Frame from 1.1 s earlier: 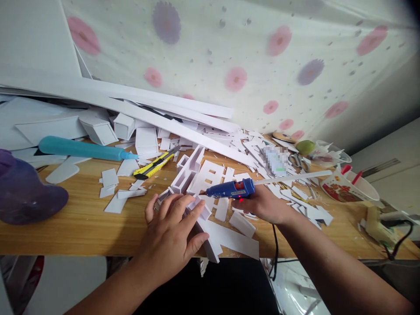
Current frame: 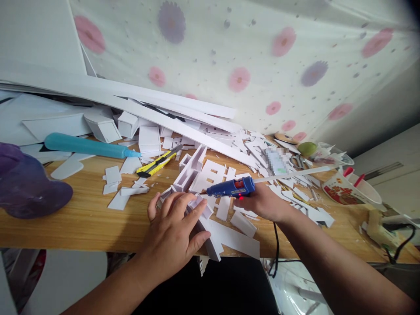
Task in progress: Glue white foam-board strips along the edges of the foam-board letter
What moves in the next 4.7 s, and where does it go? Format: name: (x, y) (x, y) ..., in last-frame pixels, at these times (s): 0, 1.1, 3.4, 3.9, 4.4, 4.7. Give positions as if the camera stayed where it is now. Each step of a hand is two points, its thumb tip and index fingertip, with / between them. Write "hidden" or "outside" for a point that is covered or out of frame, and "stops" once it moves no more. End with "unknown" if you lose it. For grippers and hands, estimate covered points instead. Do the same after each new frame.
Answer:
blue hot glue gun: (236, 188) (254, 196) (346, 224) (347, 227) stops
small white foam-board sliver: hidden hidden hidden hidden (285, 197) (273, 188)
right hand: (236, 202)/(236, 200) (249, 213)/(247, 210) (354, 237)/(353, 226) (310, 209)/(303, 203) (294, 202)/(289, 202) (280, 189)/(275, 190)

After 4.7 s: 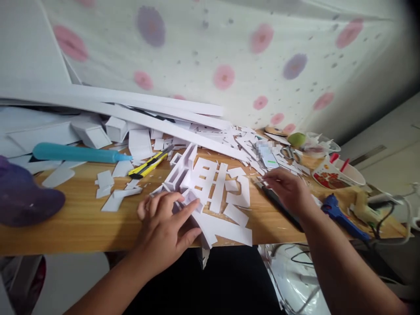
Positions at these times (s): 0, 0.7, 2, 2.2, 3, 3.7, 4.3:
small white foam-board sliver: (261, 179) (188, 191) (187, 190) (187, 194) (207, 204) (201, 202) (201, 202)
left hand: (197, 225)/(199, 203) (198, 226)/(200, 203) (196, 226)/(198, 205) (196, 225)/(197, 208) (188, 188)/(188, 194) (186, 187)/(184, 196) (185, 188)/(184, 187)
right hand: (267, 179)/(263, 180) (196, 186)/(193, 191) (194, 187)/(191, 189) (192, 189)/(192, 196) (210, 209)/(203, 203) (207, 210)/(200, 202) (206, 210)/(200, 202)

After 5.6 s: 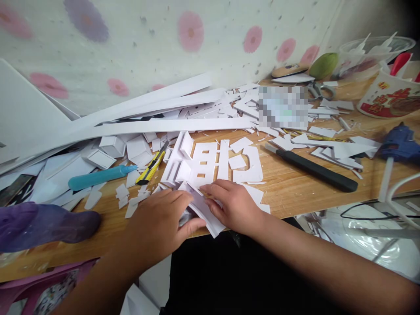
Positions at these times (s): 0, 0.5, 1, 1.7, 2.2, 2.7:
small white foam-board sliver: (201, 192) (202, 193) (203, 193) (209, 190) (211, 190) (256, 200)
left hand: (199, 217)/(190, 204) (198, 227)/(193, 208) (194, 217)/(187, 207) (183, 216)/(180, 204) (184, 212)/(183, 198) unknown
right hand: (208, 199)/(201, 193) (208, 201)/(201, 194) (210, 199)/(203, 193) (214, 194)/(207, 190) (216, 197)/(207, 193) (256, 204)/(245, 197)

